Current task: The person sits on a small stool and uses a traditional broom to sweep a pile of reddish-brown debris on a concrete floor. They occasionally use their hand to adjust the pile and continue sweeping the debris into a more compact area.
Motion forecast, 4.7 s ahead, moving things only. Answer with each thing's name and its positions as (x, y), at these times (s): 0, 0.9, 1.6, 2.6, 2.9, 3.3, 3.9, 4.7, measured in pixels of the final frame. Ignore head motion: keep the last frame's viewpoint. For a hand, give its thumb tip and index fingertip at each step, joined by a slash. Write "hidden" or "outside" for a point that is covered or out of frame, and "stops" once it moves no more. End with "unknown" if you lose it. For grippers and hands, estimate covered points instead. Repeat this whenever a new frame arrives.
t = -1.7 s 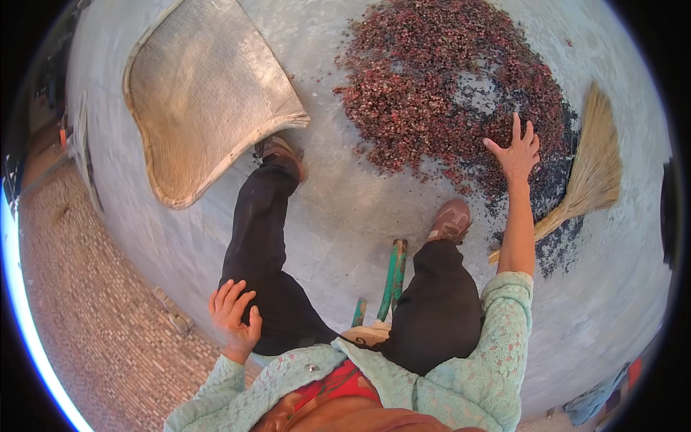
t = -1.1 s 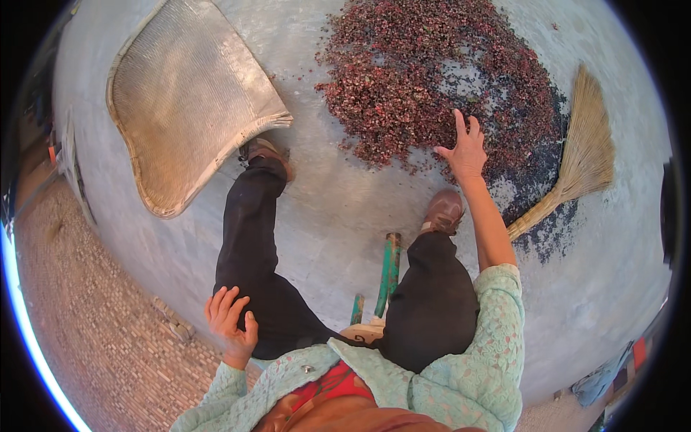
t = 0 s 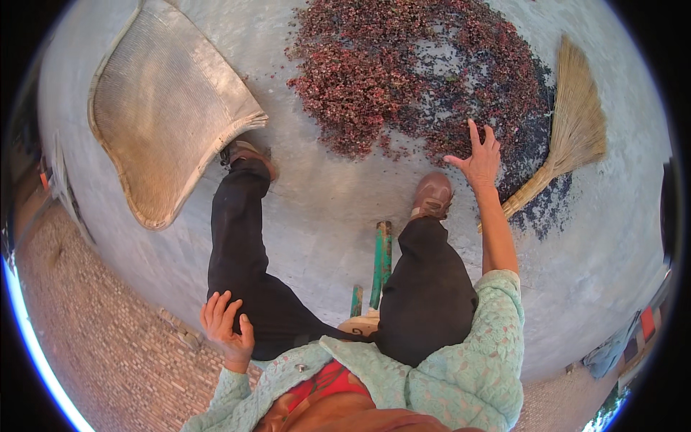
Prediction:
pile of reddish-brown debris: (405, 73) (398, 58) (384, 57) (369, 60) (369, 61) (355, 67) (358, 63) (362, 63)
right hand: (450, 156)/(470, 119) (489, 58)/(527, 45) (393, 21)/outside (384, 133)/(375, 77) (352, 111)/(343, 62) (339, 97)/(326, 55) (383, 72)/(383, 36) (403, 113)/(403, 87)

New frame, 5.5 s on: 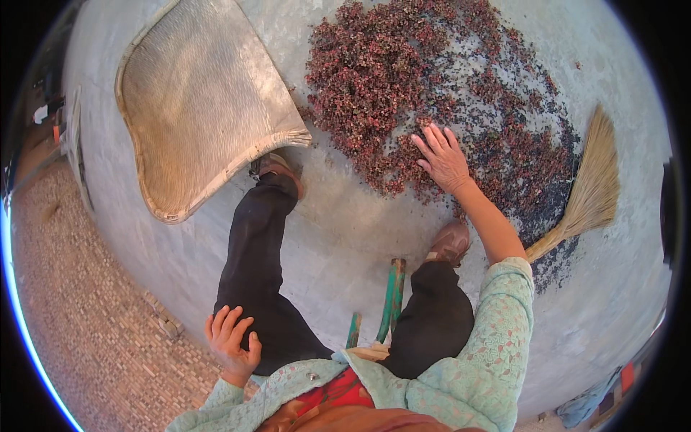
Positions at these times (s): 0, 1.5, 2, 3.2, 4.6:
straw hand broom: (587, 201) (587, 201) (587, 201) (587, 201) (594, 226)
pile of reddish-brown debris: (410, 95) (411, 92) (407, 95) (438, 101) (433, 128)
left hand: (253, 334)/(250, 322) (250, 334)/(247, 322) (250, 333)/(247, 320) (250, 333)/(248, 319) (259, 315)/(255, 306)
right hand: (421, 160)/(416, 134) (459, 80)/(476, 62) (507, 151)/(525, 137) (405, 141)/(407, 115) (526, 260)/(554, 254)

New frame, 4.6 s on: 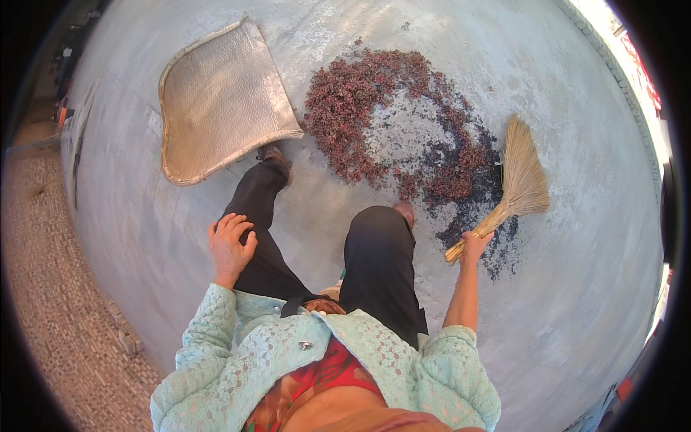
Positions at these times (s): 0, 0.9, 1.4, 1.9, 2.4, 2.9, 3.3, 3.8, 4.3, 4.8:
straw hand broom: (517, 191) (464, 164) (507, 157) (454, 155) (492, 148) (512, 143) (478, 131) (465, 104) (443, 74) (432, 113)
pile of reddish-brown debris: (369, 110) (356, 120) (360, 112) (352, 116) (353, 115) (358, 107) (354, 108) (348, 108) (350, 103) (334, 117)
right hand: (466, 233)/(493, 229) (433, 252)/(464, 228) (464, 202)/(491, 190) (428, 235)/(457, 209) (454, 229)/(485, 206) (468, 194)/(498, 183) (447, 200)/(475, 179) (442, 188)/(470, 160) (424, 134)/(447, 113) (429, 211)/(453, 174)

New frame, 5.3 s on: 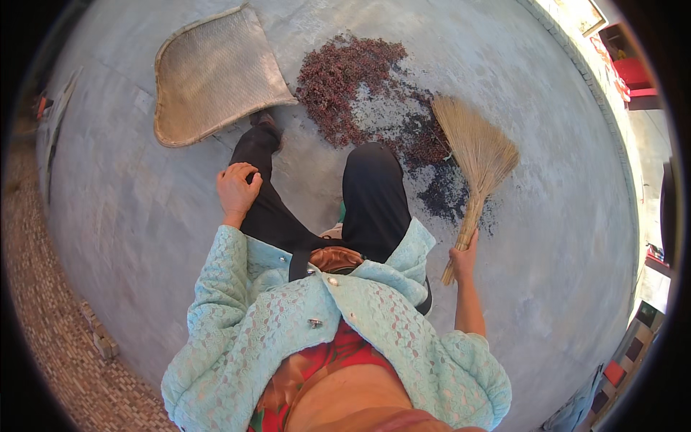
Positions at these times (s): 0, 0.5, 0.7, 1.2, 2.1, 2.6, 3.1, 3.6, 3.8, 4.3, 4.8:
straw hand broom: (480, 167) (454, 203) (431, 181) (470, 172) (463, 163) (436, 171) (455, 146) (416, 150) (434, 157) (445, 198) (431, 158)
right hand: (453, 250)/(477, 227) (410, 270)/(437, 259) (400, 253)/(425, 243) (429, 246)/(457, 230) (430, 244)/(453, 225) (417, 255)/(438, 232) (431, 225)/(453, 203) (413, 234)/(432, 214) (425, 252)/(445, 229) (417, 268)/(438, 254) (416, 254)/(439, 233)

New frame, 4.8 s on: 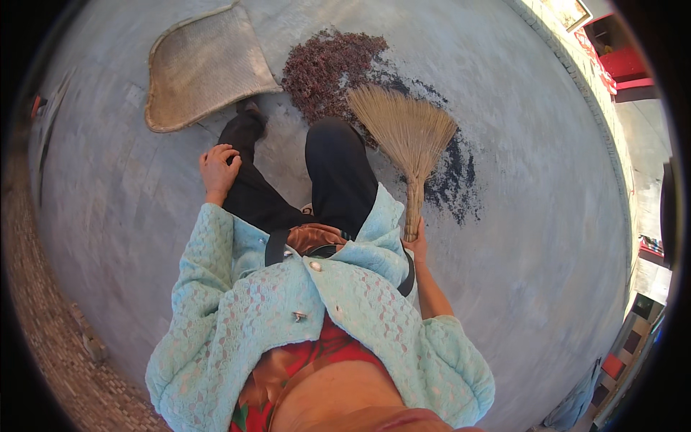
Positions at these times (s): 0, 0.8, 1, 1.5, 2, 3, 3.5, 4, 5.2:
straw hand broom: (410, 140) (394, 142) (416, 164) (407, 180) (430, 151) (438, 190) (409, 164) (453, 161) (425, 172)
right hand: (400, 237)/(422, 214) (390, 234)/(413, 211) (409, 262)/(429, 237) (393, 263)/(413, 248) (409, 243)/(432, 220) (428, 287)/(446, 262) (411, 260)/(428, 232) (432, 248)/(453, 226) (413, 262)/(433, 238)

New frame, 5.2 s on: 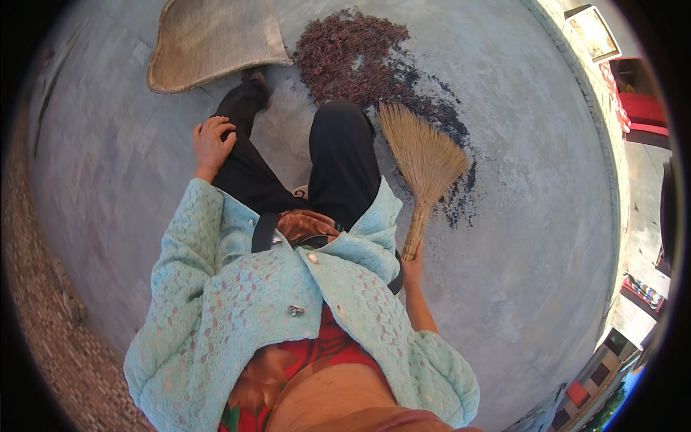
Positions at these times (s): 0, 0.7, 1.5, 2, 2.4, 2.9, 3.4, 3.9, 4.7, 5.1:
straw hand broom: (426, 171) (445, 163) (420, 145) (410, 116) (409, 142) (409, 122) (396, 144) (398, 142) (414, 127) (424, 66)
pile of reddish-brown debris: (348, 57) (344, 58) (341, 54) (336, 50) (337, 52) (337, 49) (342, 51) (344, 51) (328, 55) (314, 58)
right hand: (400, 259)/(423, 238) (407, 237)/(430, 220) (398, 232)/(420, 211) (406, 218)/(427, 191) (404, 238)/(422, 211) (411, 224)/(429, 195) (398, 242)/(415, 212) (401, 240)/(418, 211) (415, 235)/(428, 204) (412, 196)/(422, 178)

